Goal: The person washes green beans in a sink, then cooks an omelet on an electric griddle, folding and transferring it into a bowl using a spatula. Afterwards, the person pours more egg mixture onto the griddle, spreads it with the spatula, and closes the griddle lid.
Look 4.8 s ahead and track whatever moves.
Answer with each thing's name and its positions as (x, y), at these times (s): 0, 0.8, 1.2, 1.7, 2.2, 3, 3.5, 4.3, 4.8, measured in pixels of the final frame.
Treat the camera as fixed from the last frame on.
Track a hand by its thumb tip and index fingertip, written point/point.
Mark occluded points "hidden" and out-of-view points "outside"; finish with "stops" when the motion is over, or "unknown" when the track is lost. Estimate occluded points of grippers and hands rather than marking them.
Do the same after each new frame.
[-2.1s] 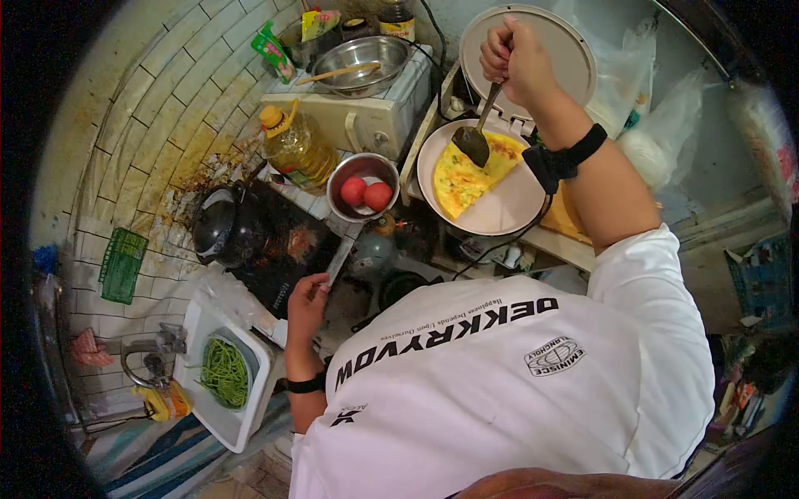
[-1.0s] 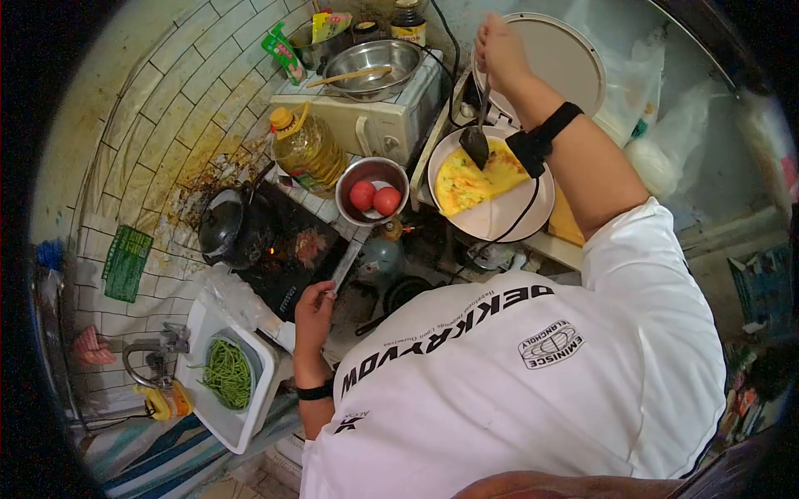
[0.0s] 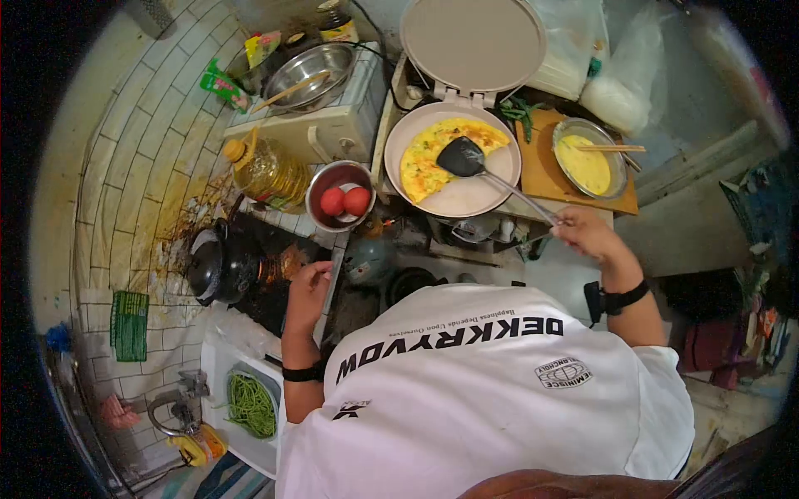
metal spatula with dark blade: (502, 183) (544, 191) (512, 179) (524, 161) (521, 176) (510, 170) (510, 156) (498, 138) (498, 138)
left hand: (327, 271)/(330, 262) (331, 272)/(333, 263) (329, 276)/(331, 267) (334, 272)/(333, 261) (338, 257)/(338, 244) (328, 262)/(330, 251) (311, 301)/(311, 293) (286, 353)/(284, 346) (295, 387)/(293, 381)
right hand: (555, 228)/(553, 218) (576, 239)/(566, 203) (560, 216)/(543, 196) (582, 203)/(570, 182) (592, 209)/(577, 188) (583, 211)/(570, 194) (554, 213)/(546, 188) (306, 178)/(305, 183) (308, 80)/(314, 91)

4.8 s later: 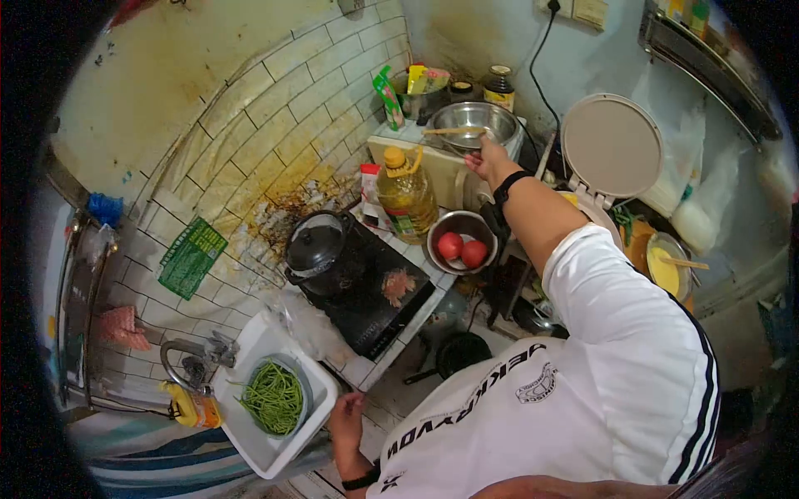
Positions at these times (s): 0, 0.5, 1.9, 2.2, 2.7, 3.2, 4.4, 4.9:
metal spatula with dark blade: (595, 236) (595, 236) (595, 236) (595, 236) (595, 236) (595, 236) (574, 242) (610, 263)
large stainless steel bowl: (472, 126) (472, 128) (446, 311) (473, 334) (380, 396) (280, 453) (465, 335) (471, 301)
pair of wooden chopsticks: (454, 131) (451, 135) (455, 378) (501, 404) (654, 319) (681, 315) (615, 294) (674, 271)
left hand: (357, 398)/(357, 391) (362, 391)/(362, 385) (432, 386)/(433, 365) (473, 410)/(467, 392) (414, 462)/(393, 452) (305, 491)/outside (470, 392)/(463, 378) (453, 345)/(456, 332)
right hand: (481, 130)/(478, 142) (496, 139)/(493, 142) (539, 379)/(543, 393) (542, 438)/(534, 438) (648, 376)/(647, 378) (658, 345)/(643, 347) (639, 304)/(643, 297) (665, 308)/(663, 308)

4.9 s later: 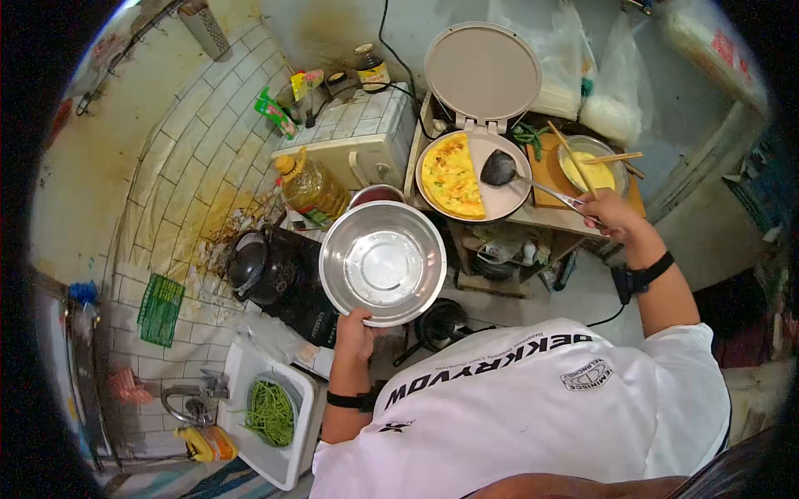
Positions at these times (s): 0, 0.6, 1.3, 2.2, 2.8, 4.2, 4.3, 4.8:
metal spatula with dark blade: (534, 185) (528, 206) (527, 175) (514, 192) (488, 216) (506, 178) stops
folded omelet: (451, 176) (458, 163) (450, 166) (446, 195) (419, 226) (373, 249) (375, 244) (385, 214)
large stainless steel bowl: (382, 263) (391, 257) (391, 250) (409, 243) (419, 258) (370, 246) (371, 242) (381, 211)
pair of wooden chopsticks: (573, 161) (576, 176) (562, 151) (555, 164) (536, 182) (553, 167) (551, 167) (549, 174)
left hand: (369, 307)/(372, 295) (378, 292)/(381, 283) (382, 288)/(382, 277) (400, 275)/(404, 269) (407, 287)/(405, 274) (363, 294)/(367, 281) (361, 288)/(366, 274) (365, 259)/(374, 243)
right hand: (581, 204)/(581, 205) (580, 210)/(576, 212) (567, 186)/(558, 185) (554, 196)/(541, 197) (547, 217)/(532, 214) (542, 197)/(536, 197) (541, 198)/(535, 197) (555, 194)/(559, 191)

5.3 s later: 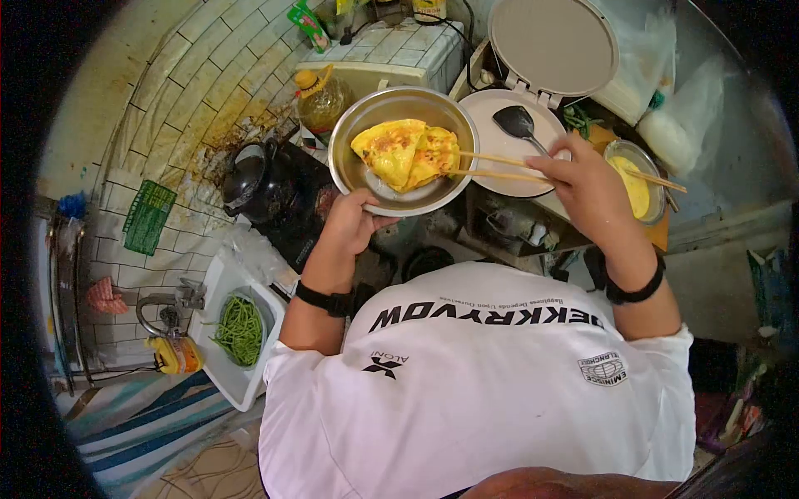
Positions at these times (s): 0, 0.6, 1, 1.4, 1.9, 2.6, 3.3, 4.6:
folded omelet: (406, 152) (394, 129) (414, 78) (406, 48) (408, 33) stops
large stainless steel bowl: (403, 151) (392, 128) (411, 79) (403, 47) (402, 32) stops
pair of wooden chopsticks: (502, 167) (438, 145) (463, 100) (442, 47) (435, 27) stops
metal bowl of egg mixture: (635, 182) (635, 182) (635, 182) (635, 182) (635, 182) (635, 182) (634, 195) (487, 142)
pair of wooden chopsticks: (655, 180) (655, 180) (655, 180) (655, 180) (655, 180) (655, 182) (658, 227) (648, 147)
left hand: (375, 190)/(387, 177) (377, 166)/(386, 153) (388, 106)/(402, 99) (395, 62)/(403, 59) (393, 58)/(394, 65) (608, 202)/(602, 199) (629, 219)/(627, 220) (456, 111)/(456, 100)
right hand: (556, 173)/(540, 154) (464, 163)/(465, 157) (452, 144)/(448, 125) (650, 237)/(649, 234) (664, 249)/(656, 250) (677, 175)/(670, 176) (672, 228)/(670, 230) (677, 146)/(661, 144)

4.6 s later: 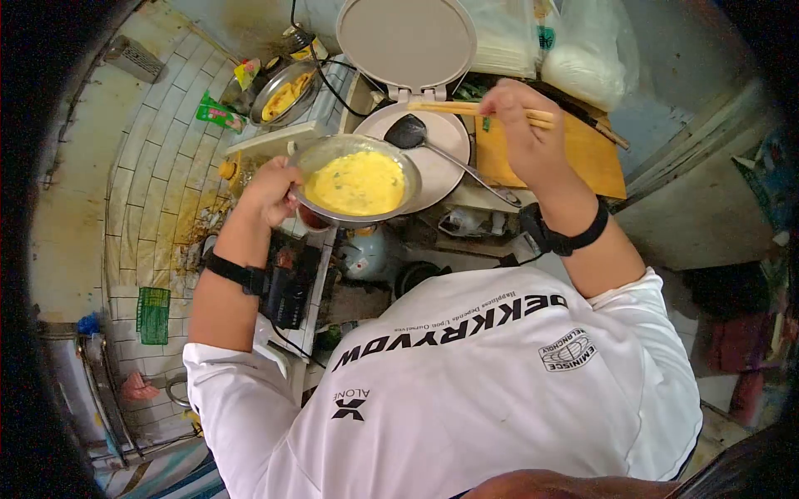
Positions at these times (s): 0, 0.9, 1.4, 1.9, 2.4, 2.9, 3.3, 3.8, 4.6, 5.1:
metal spatula with dark blade: (449, 157) (456, 144) (497, 130) (485, 133) (439, 158) (493, 180) (466, 146) (441, 125) (460, 194) (435, 184)
metal bowl of egg mixture: (355, 178) (344, 142) (379, 122) (334, 156) (321, 186) (320, 184) (313, 195) stops
pair of wooden chopsticks: (481, 111) (585, 178) (617, 206) (612, 201) (566, 161) (624, 212) (580, 169) (555, 144) (581, 204) (552, 194)
left hand: (304, 172)/(302, 162) (308, 113)/(305, 111) (358, 87)/(357, 81) (283, 168)/(279, 160) (282, 212)/(277, 203) (280, 212)/(275, 201) (275, 224)/(269, 214) (278, 232)/(270, 223) (273, 225)/(266, 217) (273, 221)/(267, 212)
right hand: (495, 93)/(484, 101) (504, 179)/(506, 165) (552, 179)/(555, 165) (539, 170)/(525, 151) (499, 180)/(478, 164) (565, 219)/(551, 198) (528, 176)/(510, 158) (489, 143)/(477, 132) (526, 227)/(510, 203) (495, 214)/(481, 195)

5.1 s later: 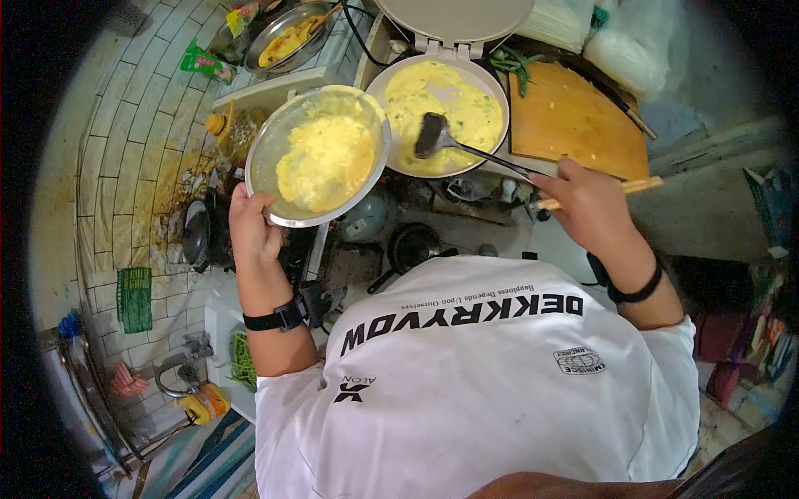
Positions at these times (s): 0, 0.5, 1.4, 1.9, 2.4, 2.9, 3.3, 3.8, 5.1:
metal spatula with dark blade: (479, 153) (492, 124) (491, 126) (517, 116) (457, 123) (505, 105) (487, 109) (535, 131) (517, 131)
pair of wooden chopsticks: (618, 191) (595, 166) (567, 166) (635, 170) (590, 152) (547, 147) (536, 157) (642, 207) (640, 151)
right hand: (555, 202)/(541, 178) (562, 147)/(550, 143) (568, 168)/(545, 146) (582, 166)/(565, 141) (515, 156)/(497, 140) (556, 153)/(540, 131) (545, 162)/(530, 135) (587, 185)/(573, 158) (603, 159)/(587, 143)

